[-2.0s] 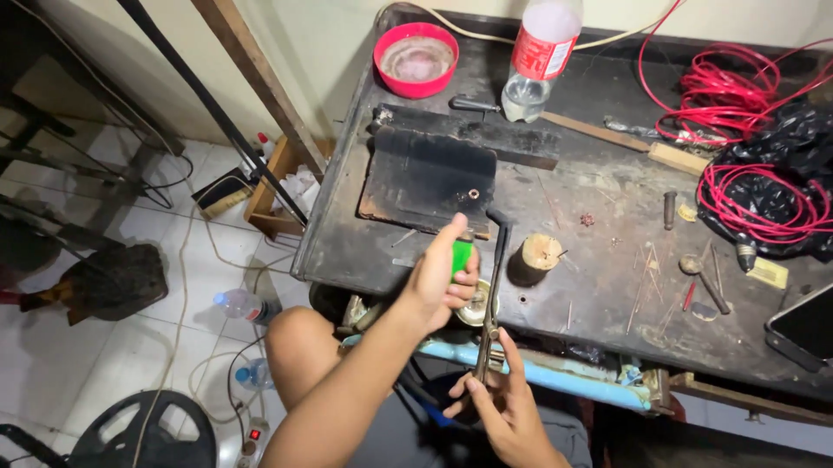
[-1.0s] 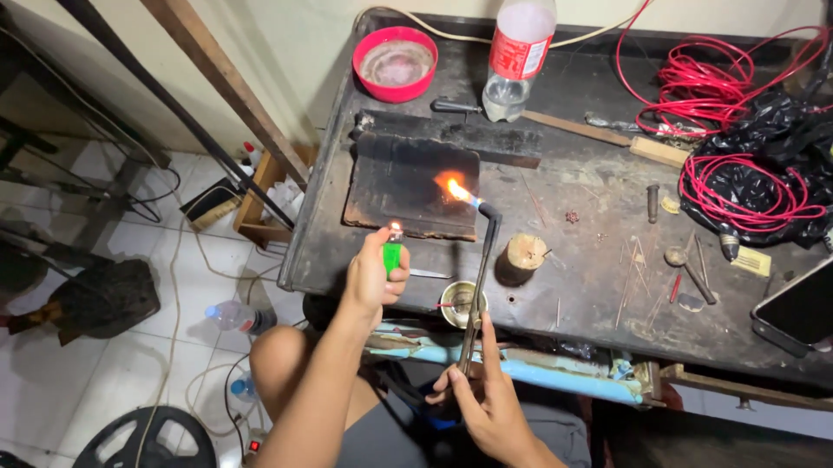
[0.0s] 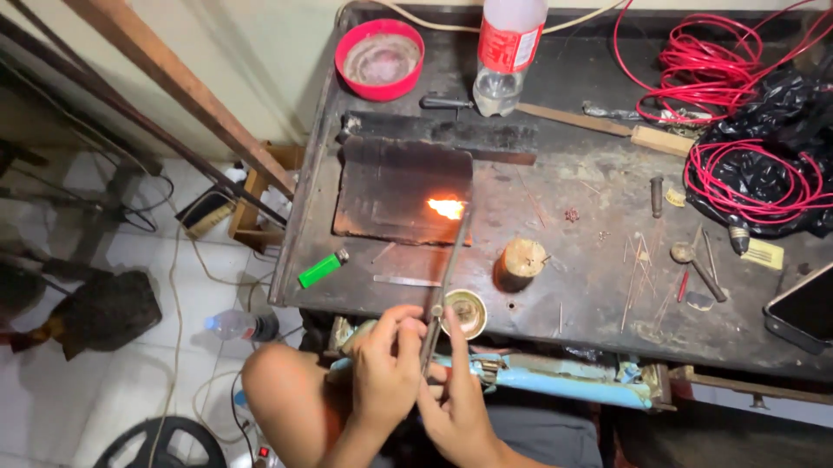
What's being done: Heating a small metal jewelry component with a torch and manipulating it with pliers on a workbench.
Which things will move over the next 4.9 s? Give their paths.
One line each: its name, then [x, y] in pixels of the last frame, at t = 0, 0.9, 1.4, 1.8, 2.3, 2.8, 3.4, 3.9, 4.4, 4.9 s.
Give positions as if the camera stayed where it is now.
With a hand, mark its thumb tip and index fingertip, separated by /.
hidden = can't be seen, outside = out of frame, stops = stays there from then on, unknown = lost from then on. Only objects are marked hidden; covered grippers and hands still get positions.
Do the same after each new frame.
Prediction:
metal gas torch: [437, 309] [406, 293] [427, 288] [423, 281] [427, 280] stops
left hand: [409, 324]/[421, 315] [408, 319]/[394, 288] [419, 314]/[419, 289] [417, 312]/[417, 288] [423, 309]/[418, 289] stops
right hand: [417, 376]/[451, 312] [386, 422]/[418, 441] [400, 451]/[381, 418] [417, 448]/[385, 416] [421, 439]/[394, 410] [420, 441]/[397, 411] [419, 440]/[395, 407] [421, 445]/[397, 409] [422, 447]/[399, 411] [426, 442]/[403, 412]

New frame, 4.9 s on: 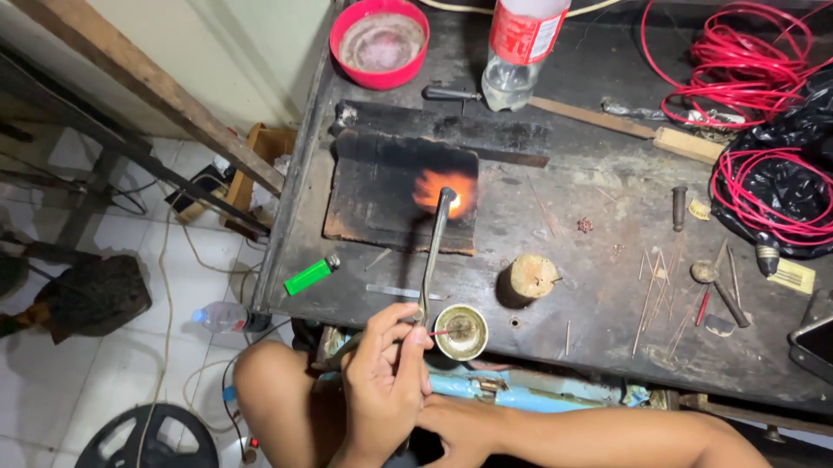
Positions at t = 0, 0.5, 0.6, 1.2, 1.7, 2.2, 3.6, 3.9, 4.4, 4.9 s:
right hand: outside/[395, 433] outside/[393, 433] outside/[391, 438] outside/[394, 438] [421, 465]/[394, 442] [424, 466]/[399, 445] stops

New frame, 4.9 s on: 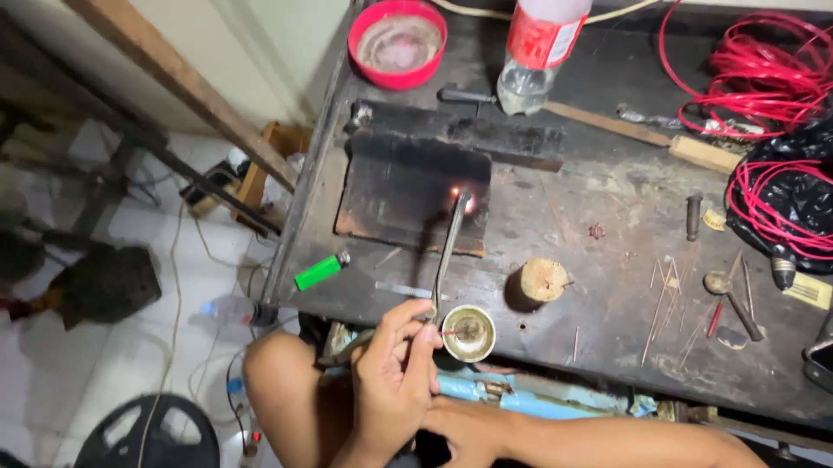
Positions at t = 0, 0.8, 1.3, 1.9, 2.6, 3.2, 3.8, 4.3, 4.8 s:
right hand: [429, 465]/[408, 445] outside/[410, 445] outside/[401, 438] [429, 465]/[394, 431] outside/[395, 428] outside/[394, 430] outside/[396, 441] outside/[394, 434] outside/[396, 433]

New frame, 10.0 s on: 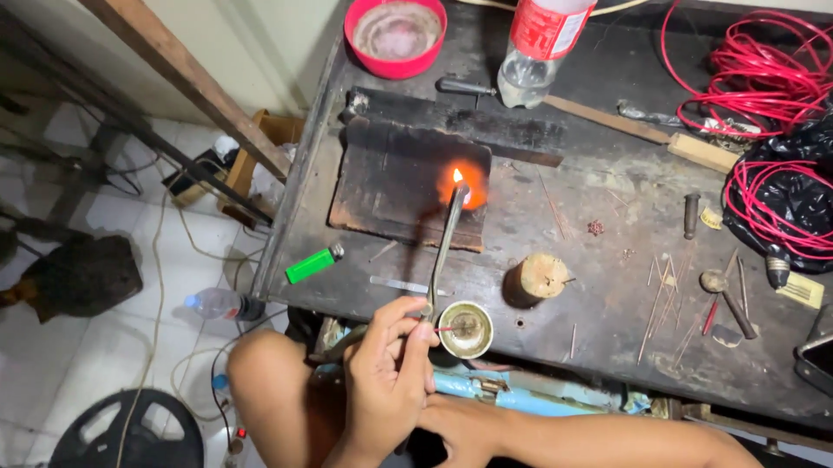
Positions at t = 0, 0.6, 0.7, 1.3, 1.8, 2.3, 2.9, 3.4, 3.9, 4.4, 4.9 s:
left hand: [424, 328]/[425, 305] [424, 329]/[427, 307] [422, 330]/[425, 308] [422, 332]/[424, 308] [421, 335]/[426, 311] [422, 336]/[425, 310] [420, 335]/[423, 309] [422, 332]/[425, 306] [423, 327]/[427, 300] [415, 314]/[419, 293] [408, 314]/[416, 288]
right hand: outside/[394, 431] outside/[391, 433] outside/[390, 433] outside/[387, 426] outside/[386, 422] outside/[387, 423] outside/[387, 423] outside/[389, 429] outside/[391, 429] [422, 467]/[394, 426] [538, 411]/[551, 439]

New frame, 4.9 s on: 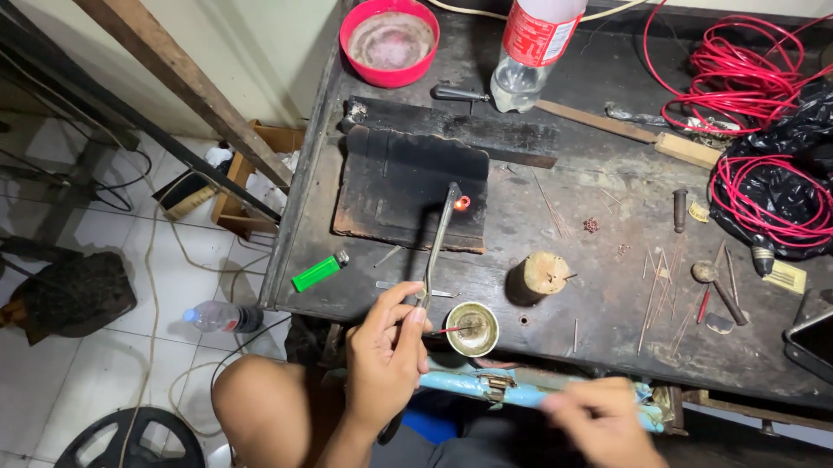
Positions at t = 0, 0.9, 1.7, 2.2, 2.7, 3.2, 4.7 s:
metal gas torch: [427, 286] [283, 169] [305, 137] [305, 137] [305, 137] [305, 137] hidden
steel tweezers: [409, 289] [409, 289] [418, 292] [419, 211] [441, 198] hidden [377, 160]
small metal jewelry ring: [462, 203] [462, 203] [462, 203] [462, 203] [465, 203] hidden [409, 145]
light blue workbench drawer: [502, 389] [502, 389] [502, 389] [502, 389] [502, 389] [502, 389] [490, 430]
left hand: [417, 312]/[423, 287] [276, 196]/[280, 195] [398, 295]/[402, 295] [401, 216]/[408, 212] [434, 200]/[423, 203] [414, 119]/[412, 131] [368, 172]/[374, 191]
right hand: [545, 400]/[558, 428] [681, 377]/[683, 383] [652, 376]/[657, 402] [661, 373]/[662, 398] [661, 378]/[659, 401] [663, 379]/[659, 400] outside/[563, 460]

